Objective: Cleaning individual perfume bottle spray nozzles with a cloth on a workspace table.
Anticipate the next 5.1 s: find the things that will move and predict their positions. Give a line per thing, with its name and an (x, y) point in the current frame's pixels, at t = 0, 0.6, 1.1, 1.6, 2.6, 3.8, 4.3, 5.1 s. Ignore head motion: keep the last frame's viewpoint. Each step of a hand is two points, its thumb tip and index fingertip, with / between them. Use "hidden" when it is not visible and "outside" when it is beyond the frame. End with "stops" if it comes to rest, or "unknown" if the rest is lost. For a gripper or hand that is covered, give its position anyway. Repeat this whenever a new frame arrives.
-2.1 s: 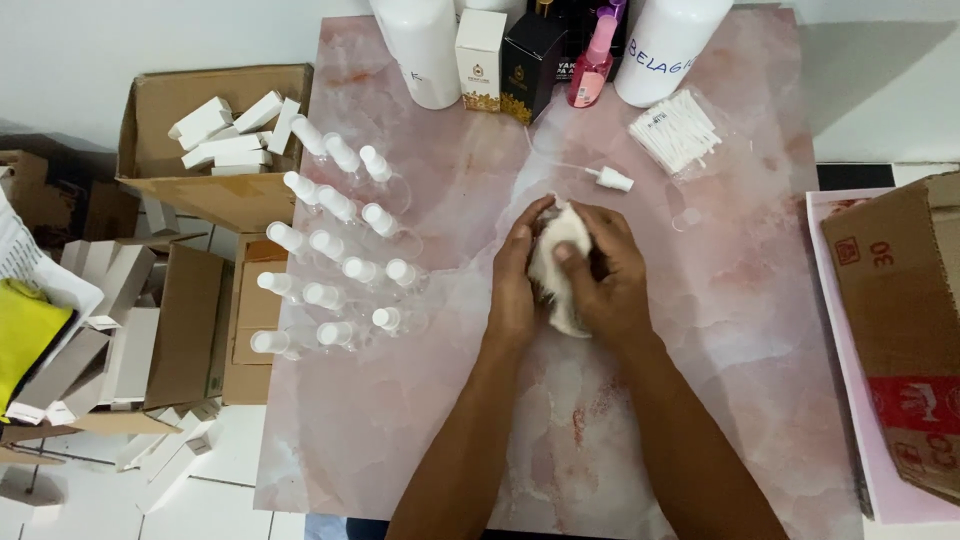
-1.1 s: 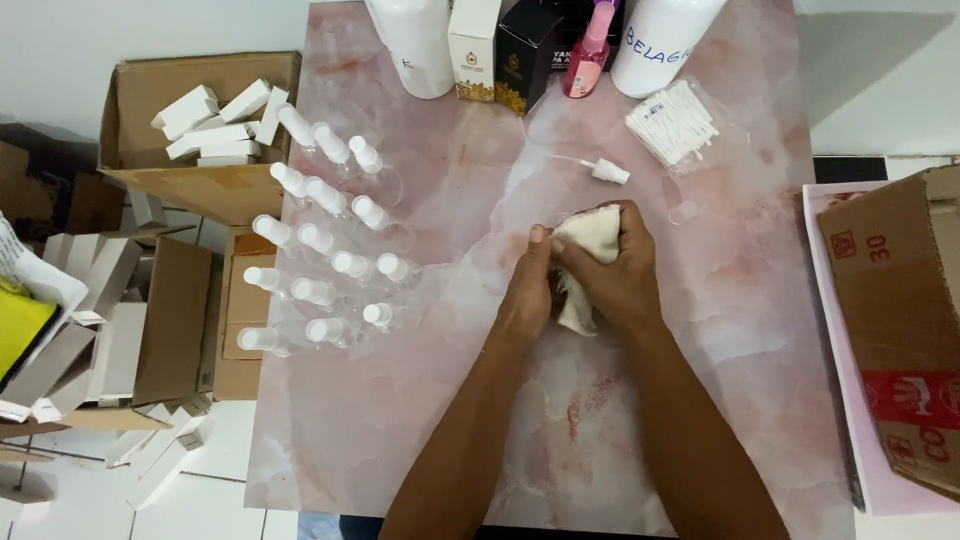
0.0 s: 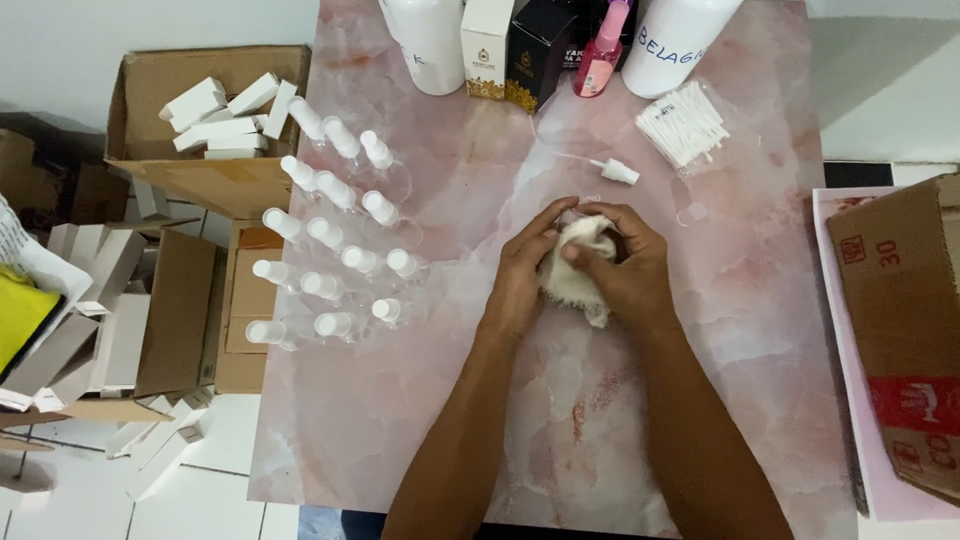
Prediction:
off-white cloth: (576, 270) (549, 255) (577, 278) (581, 278) (590, 239) (595, 230) (585, 250) (593, 247)
small clear bottle: (570, 222) (545, 207) hidden hidden hidden (570, 283) hidden hidden
left hand: (560, 235)/(574, 195) (525, 211)/(525, 178) (561, 229)/(582, 198) (554, 237)/(575, 198) (586, 241)/(573, 205) (575, 244)/(571, 195) (539, 219)/(579, 193) (546, 220)/(572, 203)
right hand: (559, 253)/(580, 208) (537, 265)/(554, 244) (577, 236)/(585, 219) (571, 239)/(582, 217) (585, 228)/(611, 192) (600, 225)/(593, 218) (564, 267)/(580, 219) (563, 251)/(583, 209)

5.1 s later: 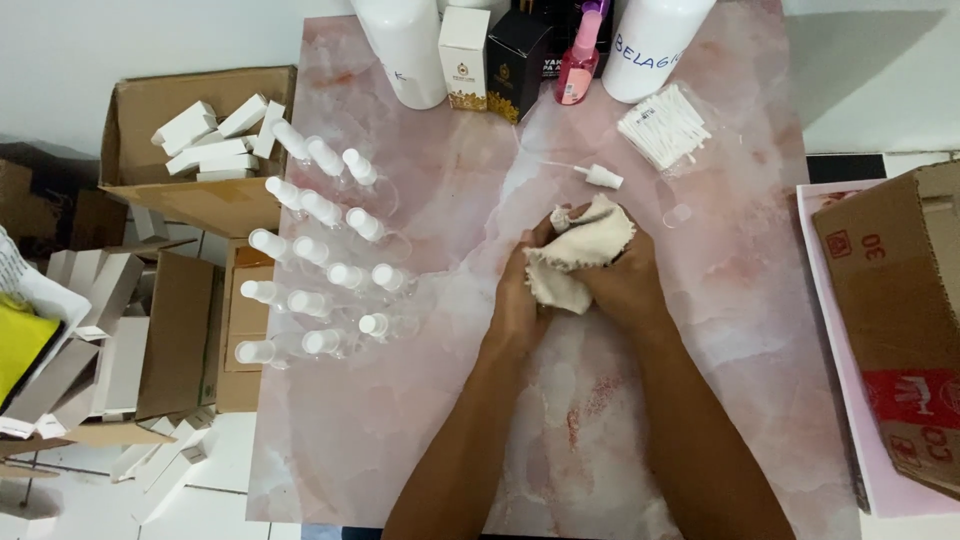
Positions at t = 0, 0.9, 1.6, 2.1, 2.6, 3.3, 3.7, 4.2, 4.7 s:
off-white cloth: (578, 252) (590, 243) (558, 257) (564, 256) (562, 264) (562, 242) (571, 237) (592, 246) (561, 247)
small clear bottle: hidden (581, 209) (531, 233) hidden hidden hidden (542, 227) (561, 279) hidden
left hand: (530, 227)/(556, 209) (570, 245)/(588, 219) (523, 240)/(517, 189) (535, 235)/(546, 198) (516, 226)/(553, 213) (536, 236)/(535, 199) (535, 237)/(533, 200) (561, 246)/(568, 228) (478, 225)/(557, 219)
right hand: (548, 257)/(566, 215) (556, 255)/(578, 224) (564, 245)/(559, 230) (558, 239)/(566, 210) (552, 260)/(566, 213) (554, 254)/(559, 226) (541, 268)/(553, 222) (594, 235)/(594, 225) (537, 280)/(556, 229)

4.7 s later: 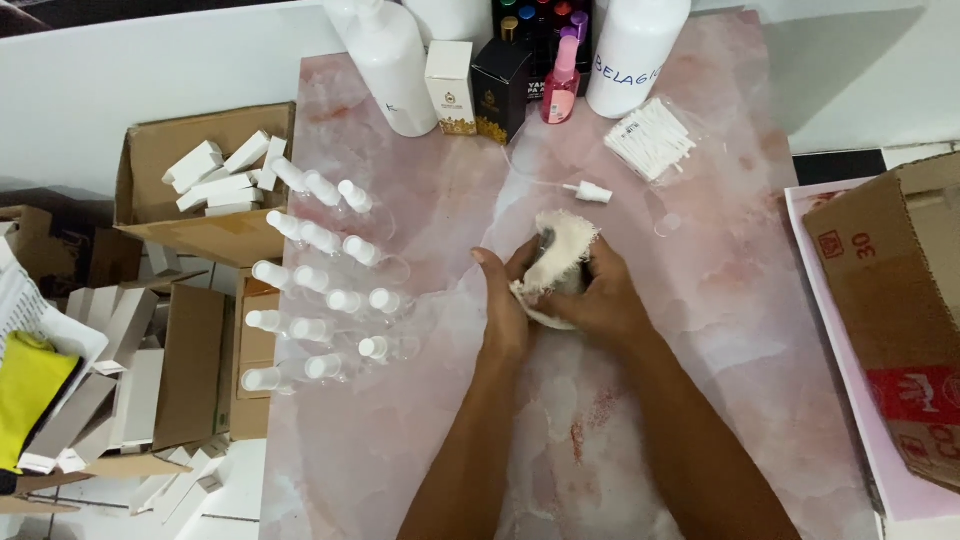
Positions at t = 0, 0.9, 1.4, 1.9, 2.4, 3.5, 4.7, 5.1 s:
off-white cloth: (555, 262) (568, 252) (547, 269) (549, 256) (559, 246) (511, 250) (580, 219) (575, 201)
small clear bottle: hidden hidden hidden hidden (518, 232) (513, 208) (519, 251) (518, 250)
white spray nozzle with tube: (591, 192) (591, 192) (591, 192) (591, 192) (591, 192) (591, 192) (591, 192) (584, 214)
left hand: (471, 246)/(549, 235) (539, 248)/(543, 215) (501, 241)/(549, 224) (531, 249)/(532, 218) (529, 240)/(506, 209) (529, 245)/(531, 224) (540, 256)/(510, 222) (542, 256)/(513, 223)
right hand: (533, 297)/(549, 246) (557, 252)/(564, 233) (548, 261)/(543, 252) (569, 246)/(549, 235) (538, 284)/(543, 281) (521, 281)/(513, 249) (585, 226)/(589, 231) (580, 224)/(581, 216)

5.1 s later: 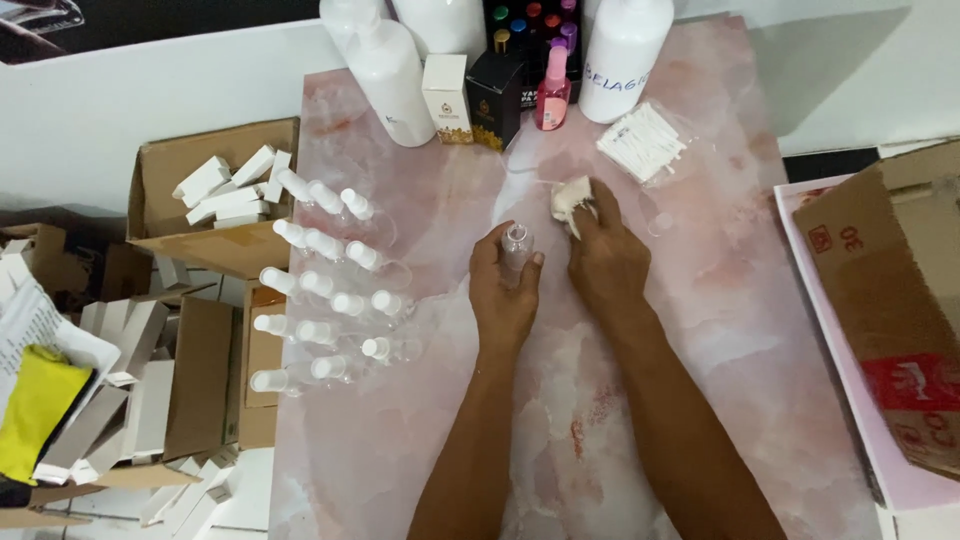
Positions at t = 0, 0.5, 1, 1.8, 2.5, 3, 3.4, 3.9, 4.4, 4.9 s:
off-white cloth: (570, 202) (590, 249) (652, 320) (615, 305) (623, 270) (577, 297) (573, 291) (586, 293) (601, 278) (616, 292)
white spray nozzle with tube: (578, 216) (572, 240) (655, 352) (576, 270) (566, 269) hidden hidden hidden hidden (572, 283)
left hand: (539, 257)/(509, 226) (527, 271)/(484, 229) (627, 329)/(636, 310) (568, 287)/(573, 268) (562, 279)/(567, 269) (587, 308)/(583, 300) (590, 291)/(580, 270) (590, 305)/(580, 288) (586, 300)/(579, 256) (572, 286)/(556, 280)
right hand: (576, 225)/(577, 217) (593, 266)/(594, 259) (657, 332)/(649, 326) (640, 286)/(649, 244) (661, 266)/(646, 265) (594, 271)/(587, 271) (585, 272)/(589, 283) (602, 264)/(597, 301) (617, 263)/(600, 270) (635, 258)/(606, 259)

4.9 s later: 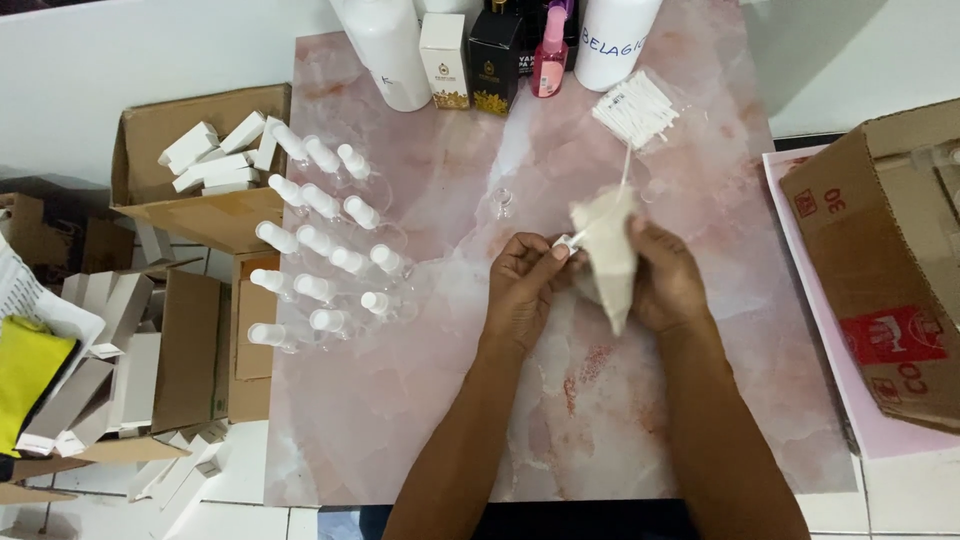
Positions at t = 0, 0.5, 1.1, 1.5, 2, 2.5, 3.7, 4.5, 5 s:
off-white cloth: (609, 252) (605, 260) (605, 287) (596, 302) (586, 284) (626, 281) (601, 288) (593, 280) (588, 307)
white spray nozzle with tube: (566, 245) (577, 256) (587, 258) (569, 249) (598, 208) hidden (582, 250) (579, 245) (581, 256)
left hand: (566, 247)/(549, 243) (583, 261)/(582, 249) (591, 256)/(582, 242) (575, 249)/(568, 240) (578, 250)/(581, 249) (595, 283)/(603, 286) (581, 257)/(572, 236) (590, 261)/(573, 232) (597, 260)/(584, 240)
right hand: (628, 217)/(599, 220) (588, 242)/(585, 251) (608, 244)/(593, 250) (579, 266)/(597, 278) (591, 257)/(581, 244) (636, 233)/(627, 243) (592, 244)/(575, 246) (595, 233)/(583, 252) (600, 230)/(584, 272)

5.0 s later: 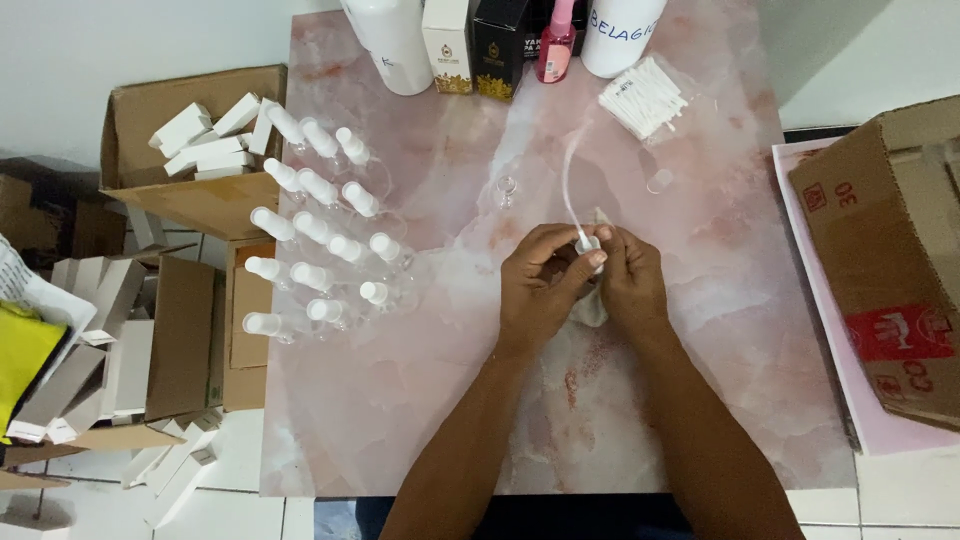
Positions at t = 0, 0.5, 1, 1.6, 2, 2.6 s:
off-white cloth: (593, 300) (606, 272) stops
small clear bottle: (506, 193) (506, 193) (506, 193) (526, 195) (528, 201) (536, 203)
white spray nozzle with tube: (588, 247) (590, 234) (638, 223) (673, 175) (668, 132) (660, 121)
left hand: (605, 252)/(591, 232) (596, 247)/(583, 230) (574, 256)/(575, 215) (531, 217)/(510, 174) (523, 224)/(517, 179) (524, 243)/(525, 182)
right hand: (607, 221)/(590, 264) (639, 216)/(637, 199) (652, 216)/(646, 204) (694, 175)/(701, 167) (680, 124)/(701, 116) (668, 110)/(692, 102)

